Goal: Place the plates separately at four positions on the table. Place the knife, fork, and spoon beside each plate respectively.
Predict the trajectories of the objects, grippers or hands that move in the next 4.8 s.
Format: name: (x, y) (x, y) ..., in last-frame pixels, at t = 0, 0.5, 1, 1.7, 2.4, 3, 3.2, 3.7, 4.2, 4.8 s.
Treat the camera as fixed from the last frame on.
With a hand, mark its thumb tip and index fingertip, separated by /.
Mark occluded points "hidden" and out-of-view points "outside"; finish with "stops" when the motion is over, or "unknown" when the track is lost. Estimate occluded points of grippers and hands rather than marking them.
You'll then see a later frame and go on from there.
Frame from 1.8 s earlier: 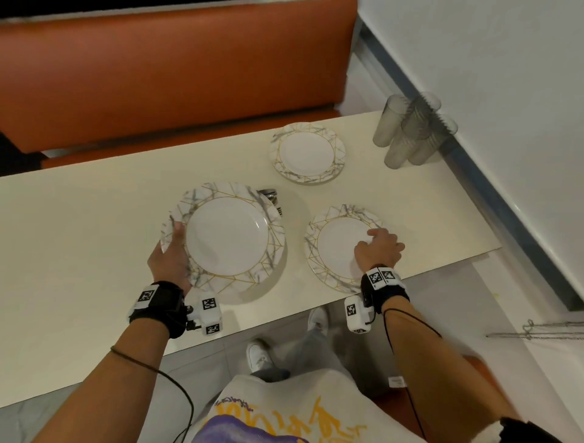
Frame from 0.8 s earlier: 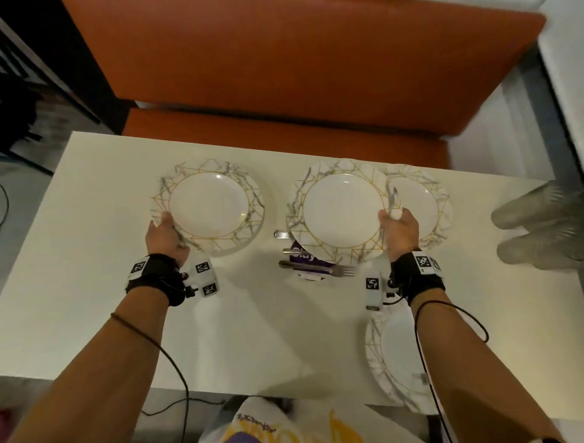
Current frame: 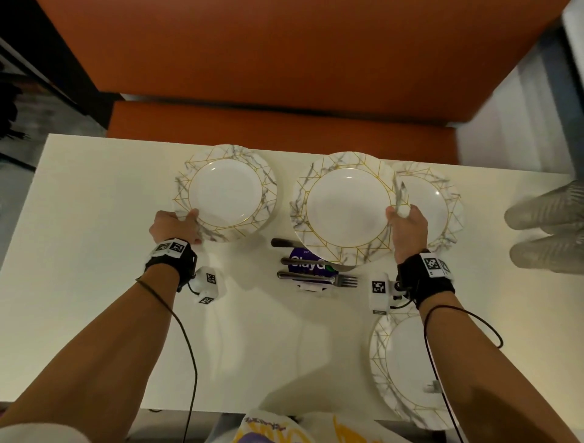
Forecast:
white marble-rimmed plate: (348, 207) (314, 223) (219, 320) (197, 345) stops
silver table knife: hidden hidden hidden hidden hidden hidden hidden hidden (309, 244) (280, 346)
left hand: (198, 210)/(186, 221) (182, 226)/(177, 229) (162, 306)/(161, 301) (129, 335)/(142, 321) (274, 257)/(278, 256) (308, 252)/(310, 248) (308, 252)/(309, 248) (301, 248)/(303, 243) (294, 257)/(292, 261) (208, 326)/(209, 326)
right hand: (393, 207)/(394, 211) (358, 217)/(359, 217) (269, 317)/(278, 299) (252, 356)/(258, 330) (343, 265)/(334, 262) (351, 250)/(349, 243) (351, 248)/(348, 241) (356, 238)/(359, 219) (303, 236)/(304, 241) (276, 327)/(283, 324)

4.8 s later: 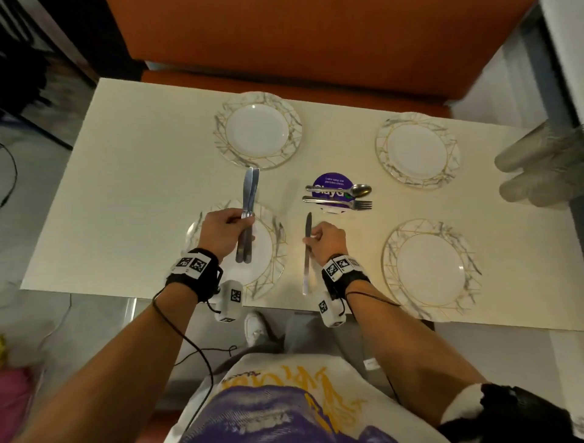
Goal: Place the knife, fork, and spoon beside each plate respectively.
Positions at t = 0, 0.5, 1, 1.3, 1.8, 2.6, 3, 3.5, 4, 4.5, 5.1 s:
silver table knife: (308, 251) (308, 252) (297, 257) (296, 260) stops
silver table knife: hidden hidden hidden hidden hidden (405, 220) (504, 246) (488, 273) stops
left hand: (252, 219)/(252, 220) (243, 221)/(243, 222) (245, 222)/(245, 222) (250, 222)/(250, 222) (259, 222)/(260, 222) (398, 222)/(400, 221) (444, 237)/(442, 237) (444, 232)/(445, 233) (446, 236)/(445, 237) (439, 236)/(443, 235) (446, 229)/(456, 227)
right hand: (303, 240)/(309, 236) (309, 265)/(311, 238) (295, 272)/(300, 244) (295, 275)/(298, 245) (295, 257)/(300, 232) (406, 212)/(407, 213) (507, 239)/(504, 237) (495, 263)/(495, 263) (489, 275)/(486, 253) (486, 276)/(483, 256) (494, 228)/(490, 217)

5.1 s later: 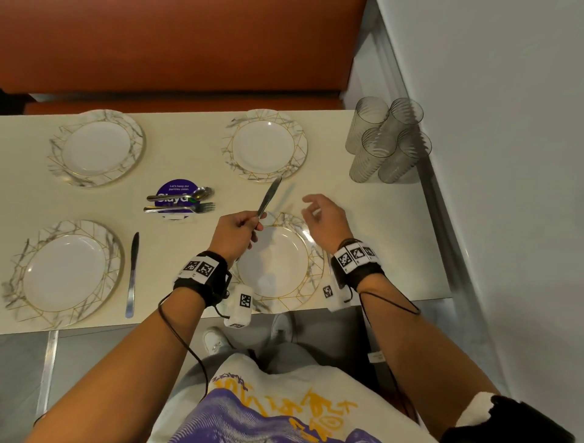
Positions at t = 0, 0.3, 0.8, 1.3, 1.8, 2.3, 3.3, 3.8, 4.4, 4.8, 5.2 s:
silver table knife: (258, 214) (248, 194) (163, 138) (183, 143) (210, 151) stops
silver table knife: (258, 214) (249, 194) (170, 141) (192, 153) (242, 180) (243, 178) (173, 172) (50, 158) (48, 156) (46, 154) (42, 153)
left hand: (252, 220)/(265, 216) (240, 209)/(250, 202) (149, 127)/(149, 126) (180, 144)/(182, 132) (209, 152)/(211, 145) (212, 149)/(214, 135) (170, 172)/(171, 162) (46, 163)/(49, 155) (46, 156)/(38, 149) (38, 153)/(43, 140) (31, 150)/(38, 135)
right hand: (306, 211)/(305, 201) (262, 171)/(260, 168) (200, 173)/(207, 173) (198, 181)/(201, 179) (248, 209)/(248, 205) (250, 205)/(249, 201) (182, 208)/(182, 207) (147, 218)/(140, 218) (145, 226)/(136, 225) (144, 225)/(136, 224) (147, 222)/(140, 221)

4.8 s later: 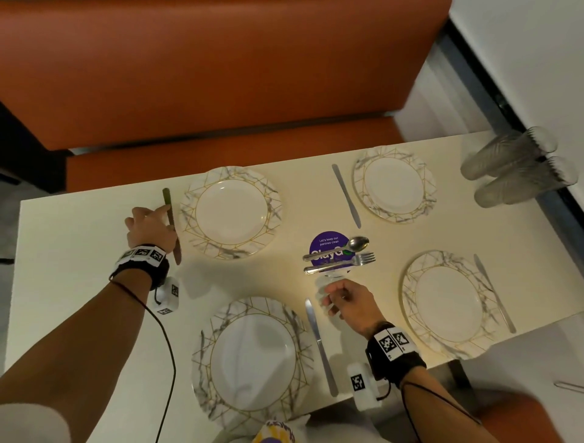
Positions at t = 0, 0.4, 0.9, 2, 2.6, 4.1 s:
silver spoon: hidden hidden hidden (361, 232) (353, 290) (341, 346)
silver spoon: hidden hidden hidden hidden (319, 291) (333, 326)
silver spoon: hidden hidden hidden hidden (320, 290) (335, 325)
left hand: (169, 227)/(167, 210) (165, 226)/(165, 207) (274, 227)/(280, 222) (360, 238)/(363, 236) (322, 291)/(323, 287) (339, 325)/(334, 323)
right hand: (335, 293)/(326, 294) (338, 290)/(330, 290) (364, 249)/(362, 247) (362, 218)/(366, 213) (356, 275)/(355, 275) (359, 327)/(350, 316)

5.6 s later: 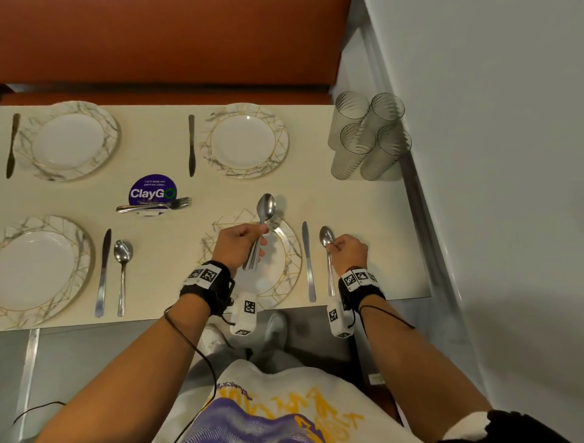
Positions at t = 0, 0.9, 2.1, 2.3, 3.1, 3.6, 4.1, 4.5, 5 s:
silver spoon: (328, 258) (324, 262) (314, 250) stops
silver spoon: (258, 230) (256, 236) (182, 175) (156, 151) (176, 139) (179, 140) (178, 128) (180, 141) (181, 140)
silver spoon: (260, 230) (256, 246) (64, 134) outside (118, 92) (133, 98) (143, 105) (147, 107) (134, 99)
left hand: (264, 226)/(267, 232) (261, 231)/(264, 237) (166, 181)/(166, 172) (137, 141)/(134, 132) (172, 135)/(173, 132) (176, 133)/(175, 129) (193, 139)/(188, 124) (193, 139)/(190, 123) (177, 124)/(178, 117)
right hand: (329, 245)/(333, 246) (325, 261)/(321, 243) (215, 165)/(215, 162) (174, 171)/(181, 166) (205, 174)/(209, 174) (212, 177)/(216, 176) (219, 180)/(221, 179) (221, 181)/(223, 180) (216, 176)/(218, 175)

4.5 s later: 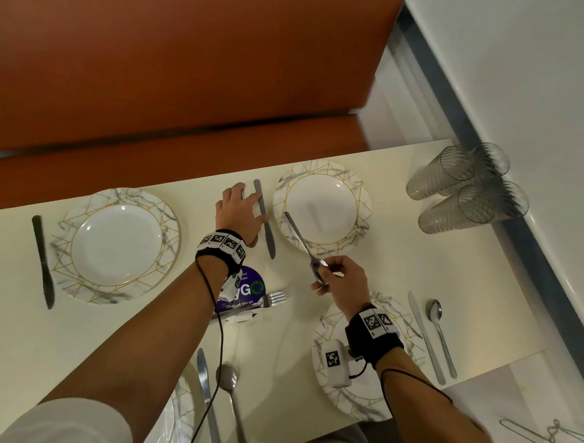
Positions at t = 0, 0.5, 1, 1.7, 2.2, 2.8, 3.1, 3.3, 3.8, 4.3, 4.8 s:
silver spoon: (306, 248) (302, 249) (235, 371) outside outside outside outside outside outside outside outside
left hand: (267, 215)/(256, 193) (252, 205)/(248, 193) (250, 255)/(252, 244) (24, 303)/(37, 296) outside/(13, 266) (42, 268)/(28, 239) (44, 267)/(33, 236) (43, 266)/(36, 235) (10, 268)/(7, 245) (10, 266)/(7, 242) (91, 285)/(104, 277)
right hand: (323, 269)/(325, 266) (320, 266)/(321, 264) (260, 273)/(265, 272) (110, 330)/(99, 327) (67, 314)/(44, 314) (88, 311)/(73, 311) (91, 312)/(79, 312) (89, 313)/(70, 316) (92, 313)/(67, 317) (98, 313)/(83, 314) (190, 308)/(177, 307)

